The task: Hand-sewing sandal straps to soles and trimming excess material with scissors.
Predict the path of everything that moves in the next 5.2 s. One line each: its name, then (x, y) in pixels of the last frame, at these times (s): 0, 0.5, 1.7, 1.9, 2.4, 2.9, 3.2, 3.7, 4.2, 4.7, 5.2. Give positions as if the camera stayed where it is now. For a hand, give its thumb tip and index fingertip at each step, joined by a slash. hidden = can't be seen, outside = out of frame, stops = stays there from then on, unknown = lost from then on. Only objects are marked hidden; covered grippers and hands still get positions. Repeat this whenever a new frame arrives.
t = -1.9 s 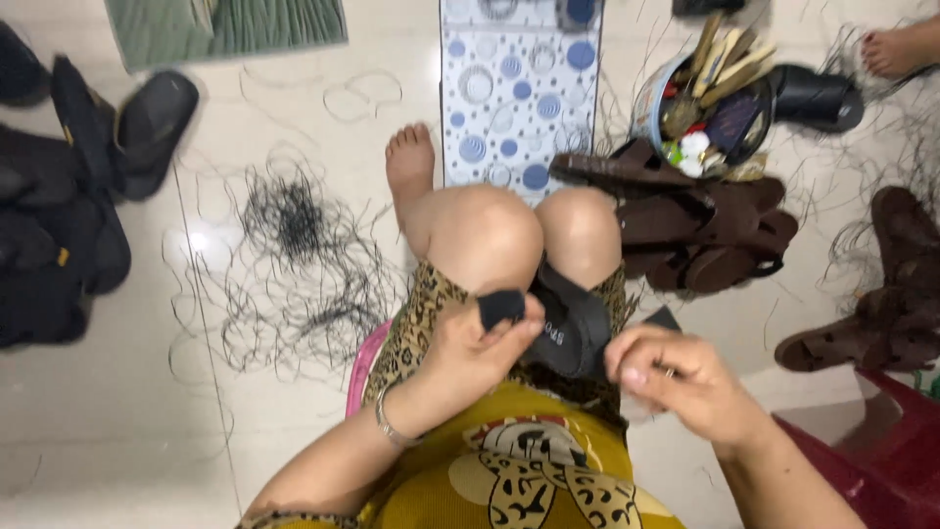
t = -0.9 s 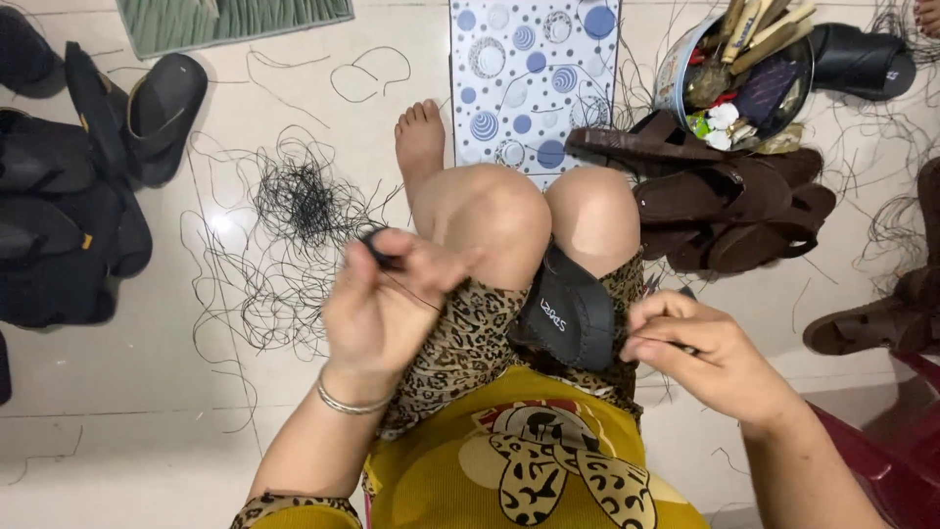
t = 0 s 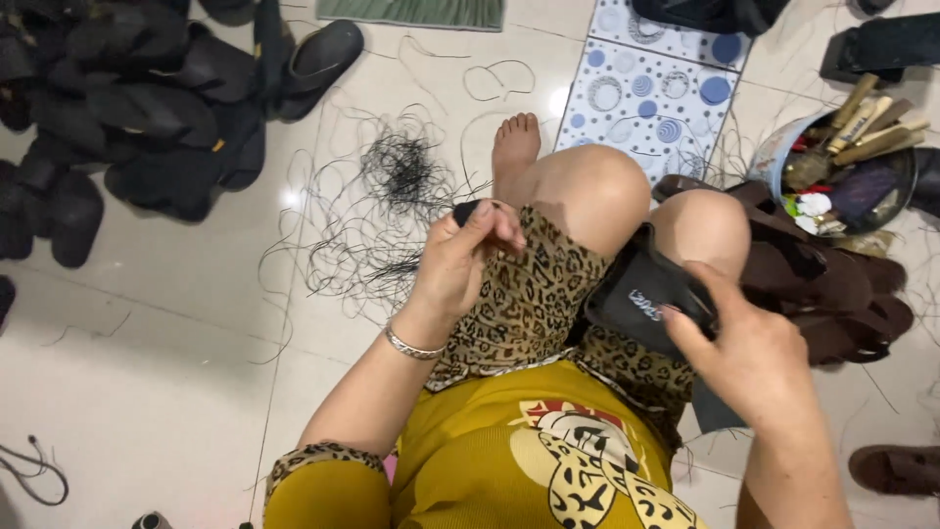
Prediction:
black slide sandal: (646, 294) (627, 262) (633, 262) (636, 260) (643, 265) (647, 265) (644, 271) (631, 262) (645, 266) (641, 267) (634, 269)
sewing awl: hidden hidden (700, 389) (659, 368) (660, 370) (675, 379) (684, 384) (643, 361) (710, 386) (720, 399) (731, 412)
black sewing thread: hidden hidden hidden hidden (628, 354) (624, 357) (622, 358) (619, 361) (639, 368) (660, 374) (680, 381)
left hand: (488, 208)/(500, 237) (419, 247)/(430, 263) (633, 385)/(648, 308) (631, 382)/(647, 306) (613, 361)/(628, 351) (629, 365)/(633, 338) (627, 381)/(622, 369) (603, 387)/(590, 385) (622, 366)/(638, 350) (611, 336)/(627, 321) (611, 343)/(570, 355)
right hand: (674, 316)/(695, 269) (654, 352)/(694, 313) (700, 419)/(676, 368) (664, 380)/(672, 358) (667, 380)/(674, 352) (726, 428)/(713, 380) (695, 410)/(664, 369) (658, 375)/(665, 351) (720, 408)/(698, 360) (699, 426)/(700, 449) (716, 395)/(703, 402)

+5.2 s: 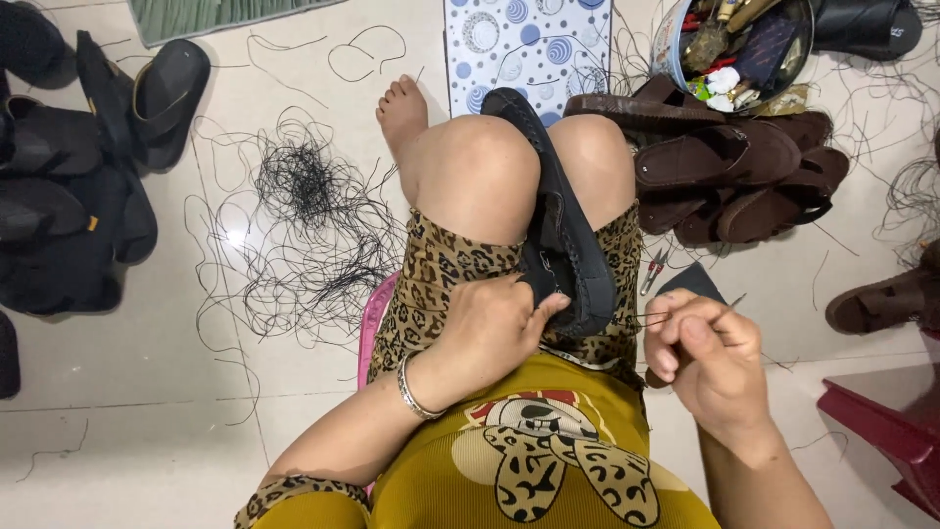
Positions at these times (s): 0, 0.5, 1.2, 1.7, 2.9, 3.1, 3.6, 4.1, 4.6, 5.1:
sewing awl: (690, 338) (676, 330) hidden hidden (684, 367) (688, 364) (702, 357) (701, 360) (704, 358) (705, 349)
black sewing thread: (634, 319) (633, 318) (571, 342) hidden (621, 335) (637, 334) (674, 332) (676, 334) (673, 336) (670, 329)
left hand: (555, 298)/(516, 322) (552, 285)/(514, 318) (540, 326)/(552, 302) (491, 352)/(471, 357) (410, 219)/(392, 224) (410, 230)/(352, 202) (562, 412)/(550, 412) (507, 307)/(511, 285) (557, 323)/(547, 301) (556, 394)/(571, 387)
right hand: (673, 324)/(661, 336) (670, 322)/(658, 334) (608, 364)/(586, 338) (825, 261)/(854, 222) (640, 359)/(630, 345) (656, 357)/(645, 367) (687, 337)/(674, 341) (695, 338)/(681, 342) (687, 341)/(672, 345) (681, 333)/(668, 337)

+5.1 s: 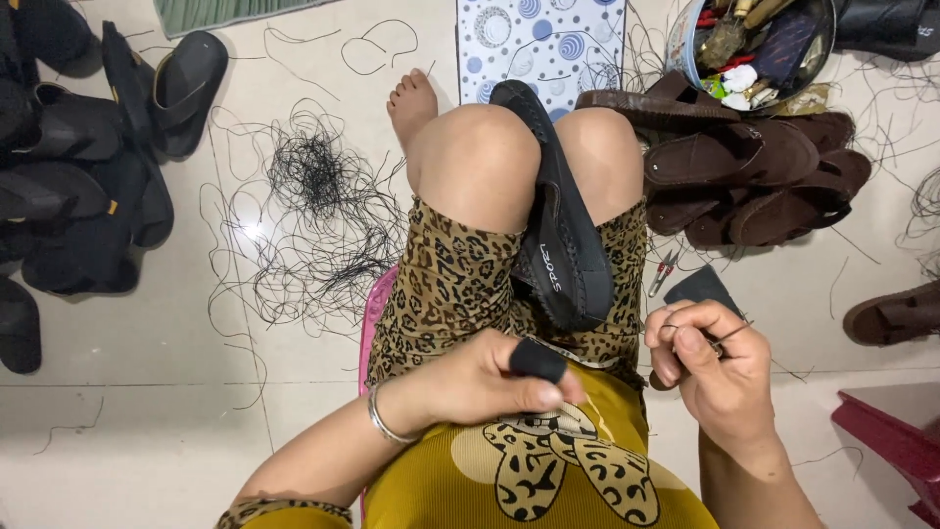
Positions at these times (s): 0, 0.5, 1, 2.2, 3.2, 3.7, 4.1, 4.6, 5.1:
sewing awl: (705, 350) (658, 327) (704, 309) (627, 311) hidden hidden (649, 357) (711, 298) (659, 311)
left hand: (553, 388)/(568, 383) (551, 295)/(511, 298) (282, 218)/(279, 224) (571, 365)/(582, 344) (556, 307)/(532, 308) (503, 321)/(526, 325) (367, 196)/(414, 231) (376, 260)/(392, 258) (583, 331)/(564, 239)
right hand: (682, 333)/(669, 337) (677, 269)/(668, 281) (692, 316)/(677, 256) (644, 322)/(634, 290) (625, 357)/(599, 334) (790, 263)/(802, 216) (677, 294)/(663, 346) (695, 329)/(671, 259) (676, 338)/(626, 306)

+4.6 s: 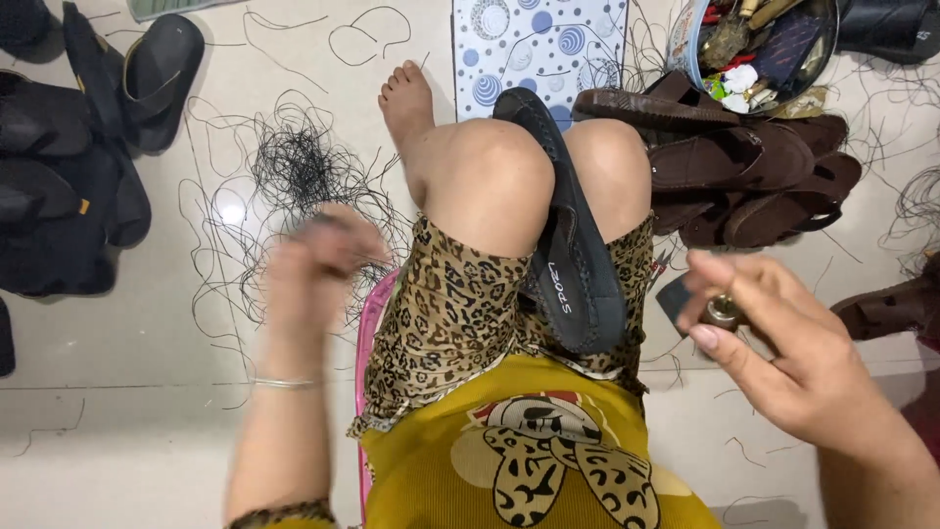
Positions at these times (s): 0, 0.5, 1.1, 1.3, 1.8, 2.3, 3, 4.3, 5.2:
sewing awl: (720, 312) (662, 317) (628, 314) (612, 313) (704, 336) (697, 338) (687, 340) (664, 311) (607, 312)
black sewing thread: hidden hidden hidden (564, 306) (633, 319) (582, 325) (618, 331) hidden hidden
left hand: (365, 262)/(383, 262) (586, 343)/(569, 249) (565, 376)/(563, 370) (563, 323)/(573, 311) (587, 313)/(588, 275) (571, 333)/(588, 306) (339, 229)/(388, 235) (592, 345)/(588, 254) (554, 320)/(566, 295)
right hand: (701, 341)/(679, 269) (678, 345)/(628, 311) (642, 328)/(638, 297) (633, 324)/(633, 299) (686, 344)/(670, 337) (601, 340)/(598, 328) (650, 347)/(626, 356) (693, 343)/(634, 297) (627, 324)/(625, 296)

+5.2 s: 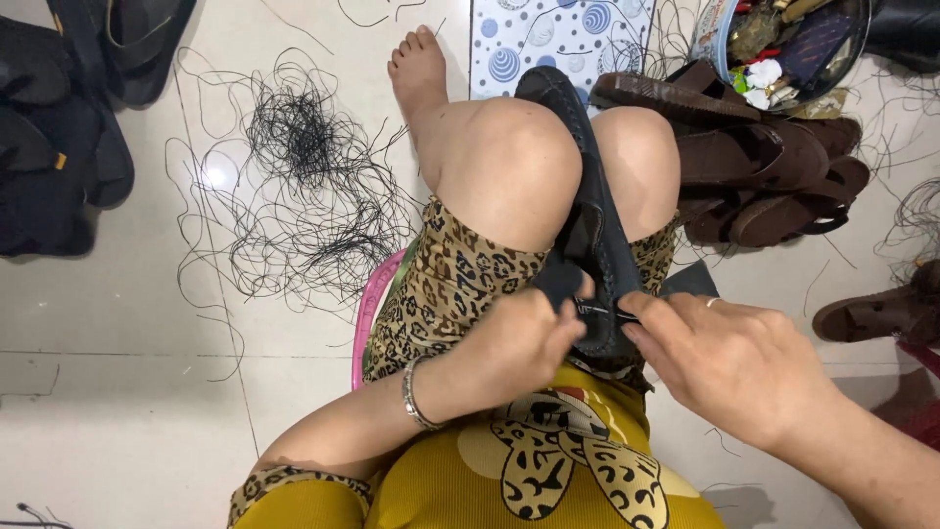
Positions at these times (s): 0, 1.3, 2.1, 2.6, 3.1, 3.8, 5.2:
black slide sandal: (592, 213) (547, 219) (570, 213) (569, 215) (573, 221) (582, 223) (582, 223)
sewing awl: (626, 314) hidden (620, 352) (595, 335) (602, 333) (604, 345) (688, 360)
left hand: (572, 319)/(584, 294) (479, 303)/(487, 300) (557, 355)/(507, 357) (564, 352)/(515, 357) (563, 377)/(505, 352) (427, 286)/(433, 259) (525, 332)/(518, 274)

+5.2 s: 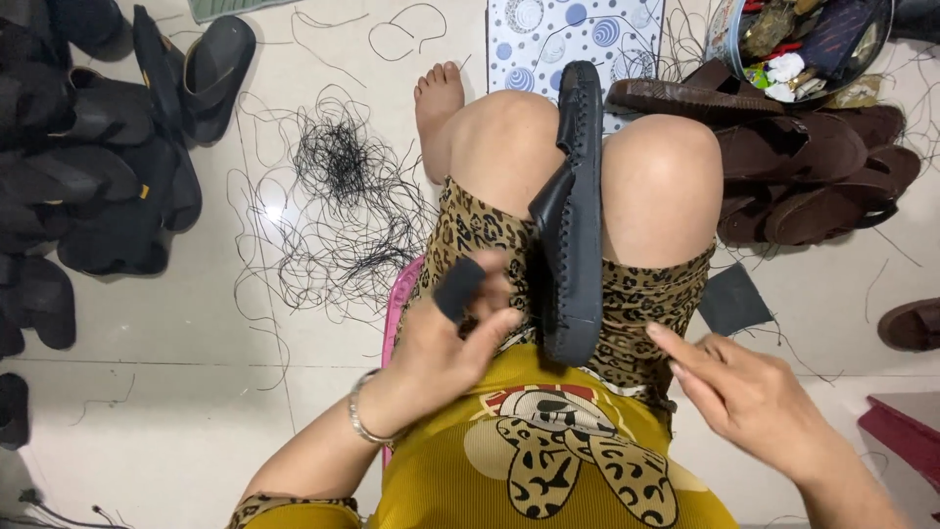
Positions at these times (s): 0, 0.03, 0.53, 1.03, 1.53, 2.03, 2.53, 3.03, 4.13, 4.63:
black slide sandal: (570, 216) (570, 216) (571, 212) (555, 198) (560, 201) (574, 182) (572, 254) (555, 238) (639, 187) (593, 220)
sewing awl: (702, 357) (698, 361) (671, 362) (677, 361) (686, 360) hidden hidden hidden hidden hidden
left hand: (519, 322)/(506, 263) (513, 316)/(492, 246) (591, 348)/(561, 241) (577, 344)/(537, 230) (584, 370)/(539, 252) (580, 323)/(556, 238) (510, 258)/(549, 194) (523, 254)/(530, 186) (581, 261)/(586, 198) (434, 191)/(455, 162)
right hand: (671, 366)/(649, 331) (679, 368)/(658, 331) (675, 333)/(656, 335) outside (694, 355)/(675, 389) (568, 295)/(615, 214) (583, 382)/(611, 337) (572, 369)/(591, 326) (680, 290)/(658, 258) (699, 315)/(686, 262)

